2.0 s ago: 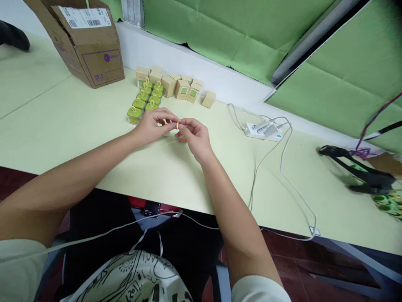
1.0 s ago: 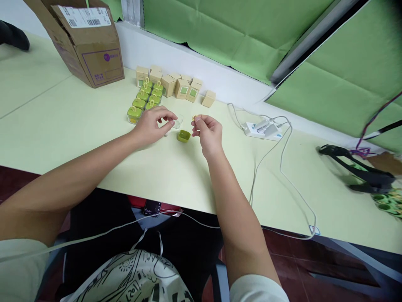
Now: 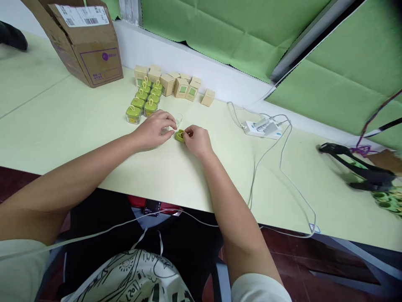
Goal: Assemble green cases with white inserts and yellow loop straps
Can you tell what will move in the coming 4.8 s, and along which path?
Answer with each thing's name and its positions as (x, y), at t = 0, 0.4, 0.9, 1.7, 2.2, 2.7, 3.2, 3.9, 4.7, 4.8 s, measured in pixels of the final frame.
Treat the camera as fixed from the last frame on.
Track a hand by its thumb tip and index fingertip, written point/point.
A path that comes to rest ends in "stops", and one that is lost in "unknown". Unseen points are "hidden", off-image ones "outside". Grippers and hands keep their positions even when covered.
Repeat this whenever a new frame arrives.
yellow loop strap: (181, 133) (180, 134) (177, 133) (181, 125) (182, 124) (180, 124) (180, 124) (179, 126) stops
left hand: (173, 132)/(177, 132) (176, 141)/(180, 130) stops
right hand: (184, 133)/(183, 136) (182, 132)/(180, 135) (180, 131)/(179, 135) (181, 122)/(184, 124) (183, 122)/(183, 123) (182, 123)/(182, 123) (181, 122)/(182, 123) (179, 121)/(183, 125) (180, 125)/(184, 127) (182, 126)/(185, 128)

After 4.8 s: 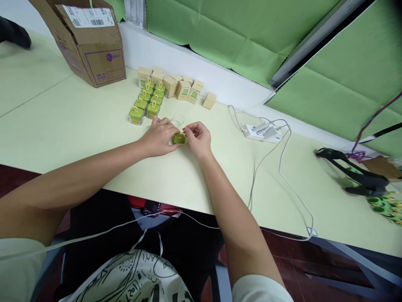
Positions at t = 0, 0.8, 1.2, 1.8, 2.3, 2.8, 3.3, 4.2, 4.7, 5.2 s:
green case cap: (179, 138) (177, 134) (179, 129) (182, 123) (182, 124) (181, 125) (180, 126) (181, 127) (181, 127) (178, 126)
left hand: (178, 145)/(179, 137) (176, 140)/(179, 131) (180, 136)/(180, 123) (186, 132)/(181, 120) (187, 133)/(185, 123) (187, 135)/(184, 123) (185, 135)/(183, 124) (184, 136)/(181, 125) (184, 136)/(181, 124) (181, 128)/(179, 123)
right hand: (185, 128)/(187, 130) (183, 135)/(180, 136) (182, 128)/(182, 128) (185, 123)/(187, 125) (183, 125)/(184, 127) (183, 125)/(181, 124) (183, 129)/(178, 126) (181, 128)/(181, 126) (182, 130)/(178, 129) (179, 126)/(175, 125)

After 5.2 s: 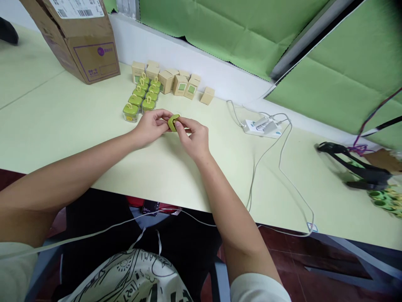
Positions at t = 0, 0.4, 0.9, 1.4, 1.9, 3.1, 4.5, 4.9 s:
green case cap: (173, 122) (176, 124) (176, 124) (179, 122) (177, 122) (177, 120) (163, 105) (163, 111)
left hand: (177, 125)/(174, 119) (169, 127)/(175, 120) (167, 128)/(177, 120) (172, 127)/(175, 126) (170, 127)/(169, 127) (170, 125)/(166, 130) (158, 107)/(157, 114) (155, 112)/(153, 119)
right hand: (175, 122)/(171, 122) (167, 129)/(176, 114) (169, 128)/(172, 117) (172, 128)/(176, 112) (169, 128)/(173, 110) (170, 126)/(174, 110) (168, 130)/(170, 119) (177, 121)/(176, 117)

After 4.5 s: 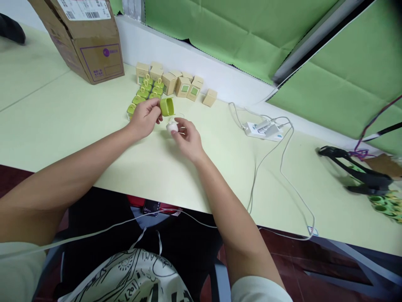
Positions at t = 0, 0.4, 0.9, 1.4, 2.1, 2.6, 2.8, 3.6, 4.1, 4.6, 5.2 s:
green case cap: (167, 107) (167, 113) (169, 117) (169, 118) (171, 118) (171, 119) (170, 120) (171, 121) (172, 120) (174, 120) (175, 118)
white insert: (172, 127) (178, 123) (180, 121) (184, 121) (182, 119) (179, 120) (178, 122) (179, 121) (179, 119) stops
left hand: (161, 109)/(161, 115) (159, 113)/(156, 120) (160, 117)/(156, 121) (162, 119)/(158, 124) (163, 120)/(162, 126) (164, 120)/(162, 125) (164, 120)/(163, 126) (174, 111)/(166, 123) (175, 110)/(165, 122) (177, 113)/(166, 124) (178, 116)/(174, 113)
right hand: (170, 131)/(172, 120) (180, 122)/(180, 118) (181, 121)/(182, 116) (183, 118)/(187, 114) (183, 117)/(183, 115) (180, 120)/(181, 117) (177, 121)/(178, 118) (176, 122)/(180, 119) (177, 121)/(178, 117) (177, 123)/(183, 116) (177, 121)/(186, 113)

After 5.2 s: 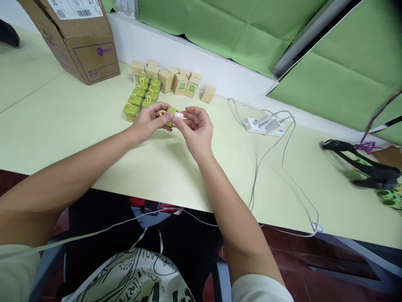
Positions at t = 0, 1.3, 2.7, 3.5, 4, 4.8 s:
green case cap: (171, 116) (167, 113) (177, 124) (177, 123) (168, 133) (169, 132)
white insert: (178, 117) (174, 114) (172, 121) (175, 121) (164, 131) (162, 134)
left hand: (174, 114)/(170, 112) (172, 105)/(172, 112) (182, 121)/(184, 118) (175, 110)/(179, 119) (171, 101)/(172, 127) (171, 100)/(167, 128)
right hand: (173, 119)/(183, 111) (180, 113)/(180, 113) (174, 129)/(171, 112) (174, 129)/(175, 111) (168, 135)/(161, 118) (165, 137)/(160, 123)

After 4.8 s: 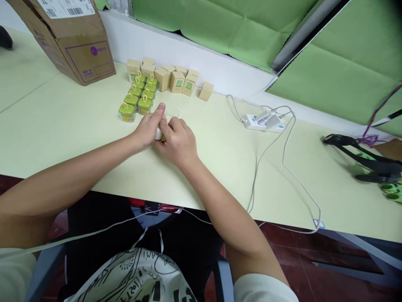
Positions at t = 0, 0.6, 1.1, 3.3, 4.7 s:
green case cap: (166, 131) (167, 129) (196, 120) (181, 125) (181, 123)
white insert: (158, 133) (162, 128) (195, 115) hidden hidden
clear plastic cover: (173, 113) (172, 116) (172, 118) (172, 127) (174, 125)
left hand: (166, 99)/(163, 127) (155, 94)/(163, 120) (166, 122)/(167, 116) (179, 134)/(181, 122) (182, 132)/(184, 119)
right hand: (162, 136)/(157, 122) (162, 135)/(162, 118) (184, 120)/(190, 118) (184, 114)/(178, 110) (181, 112)/(180, 124)

